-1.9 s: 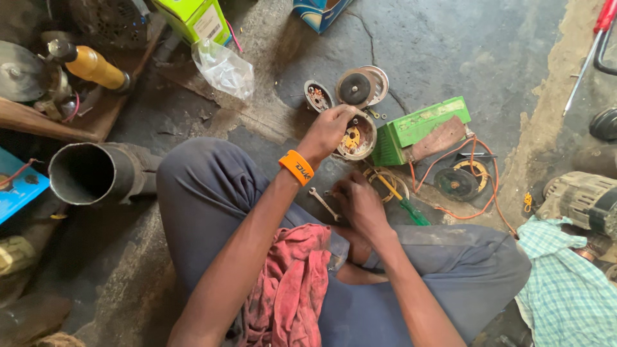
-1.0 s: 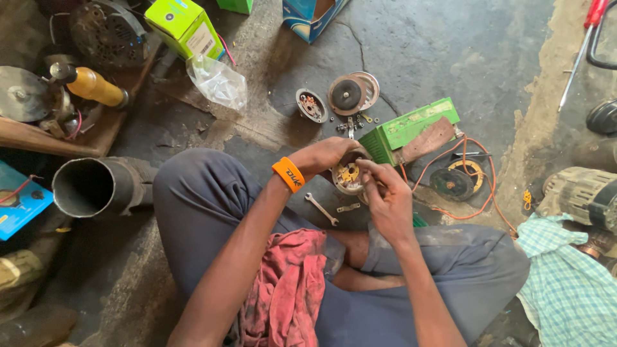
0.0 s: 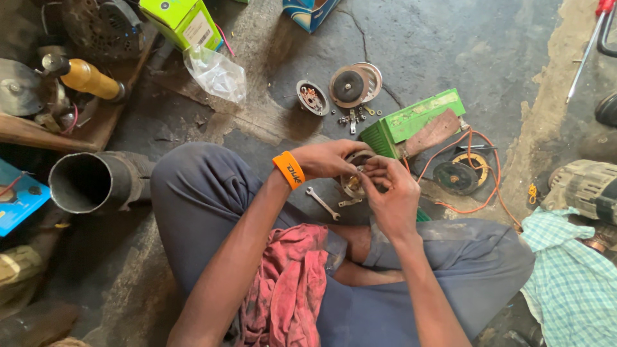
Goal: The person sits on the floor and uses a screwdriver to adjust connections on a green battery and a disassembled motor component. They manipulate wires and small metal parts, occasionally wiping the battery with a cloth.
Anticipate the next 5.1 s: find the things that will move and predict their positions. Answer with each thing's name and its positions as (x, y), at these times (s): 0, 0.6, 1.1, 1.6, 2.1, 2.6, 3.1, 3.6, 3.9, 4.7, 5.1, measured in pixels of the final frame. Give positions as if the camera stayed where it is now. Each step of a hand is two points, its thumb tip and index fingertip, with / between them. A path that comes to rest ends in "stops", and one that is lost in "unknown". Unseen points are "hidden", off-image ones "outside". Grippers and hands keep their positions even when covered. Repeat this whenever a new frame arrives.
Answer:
round metal horn housing with yellow coil: (358, 173) (365, 171) (363, 169) (363, 168) (361, 164) (360, 154) (350, 132) (356, 139) (358, 161) (361, 167) (359, 167)
left hand: (357, 178)/(377, 166) (358, 179)/(381, 162) (361, 180)/(381, 157) (362, 182)/(379, 157) (362, 166)/(376, 152) (353, 154)/(367, 142) (345, 123)/(354, 116) (347, 120)/(358, 124) (354, 142)/(363, 146) (358, 164)/(373, 156) (356, 167)/(371, 156)
right hand: (362, 175)/(369, 161) (373, 176)/(376, 166) (370, 177)/(367, 165) (370, 175)/(370, 162) (373, 175)/(375, 163) (383, 171)/(385, 162) (345, 192)/(346, 184) (343, 202)/(343, 196) (370, 182)/(369, 174) (387, 169)/(389, 159) (382, 170)/(385, 160)

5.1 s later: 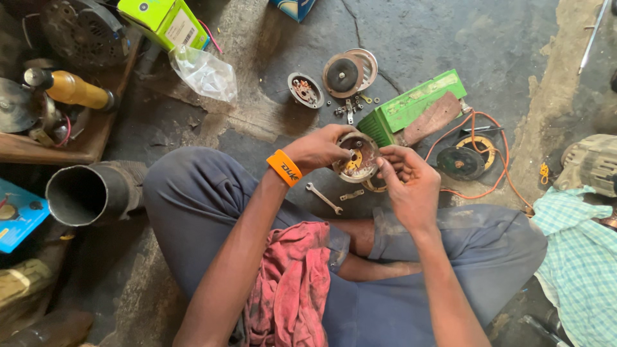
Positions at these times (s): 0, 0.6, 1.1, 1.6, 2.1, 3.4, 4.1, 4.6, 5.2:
left hand: (352, 158)/(368, 146) (352, 160)/(369, 148) (357, 163)/(375, 144) (359, 170)/(381, 150) (359, 168)/(382, 151) (362, 158)/(381, 145) (366, 163)/(381, 140) (364, 156)/(378, 137) (357, 159)/(377, 138)
right hand: (379, 161)/(381, 150) (377, 161)/(378, 150) (375, 162)/(377, 150) (363, 166)/(369, 157) (365, 164)/(370, 154) (385, 155)/(392, 149) (376, 159)/(381, 151) (412, 161)/(399, 157) (400, 168)/(387, 157)

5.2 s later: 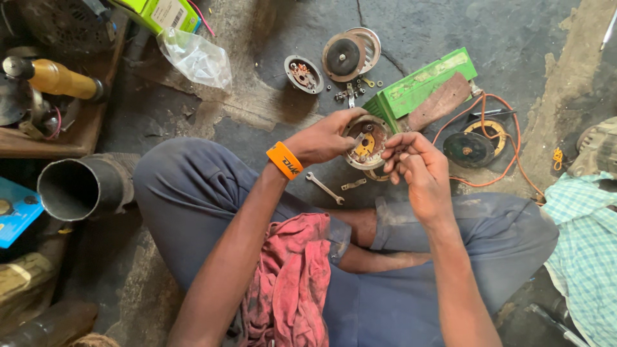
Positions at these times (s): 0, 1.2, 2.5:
left hand: (360, 146)/(380, 123) (367, 145)/(384, 136) (363, 148)/(384, 137)
right hand: (404, 154)/(391, 144) (369, 152)/(371, 144) (372, 158)/(370, 148)

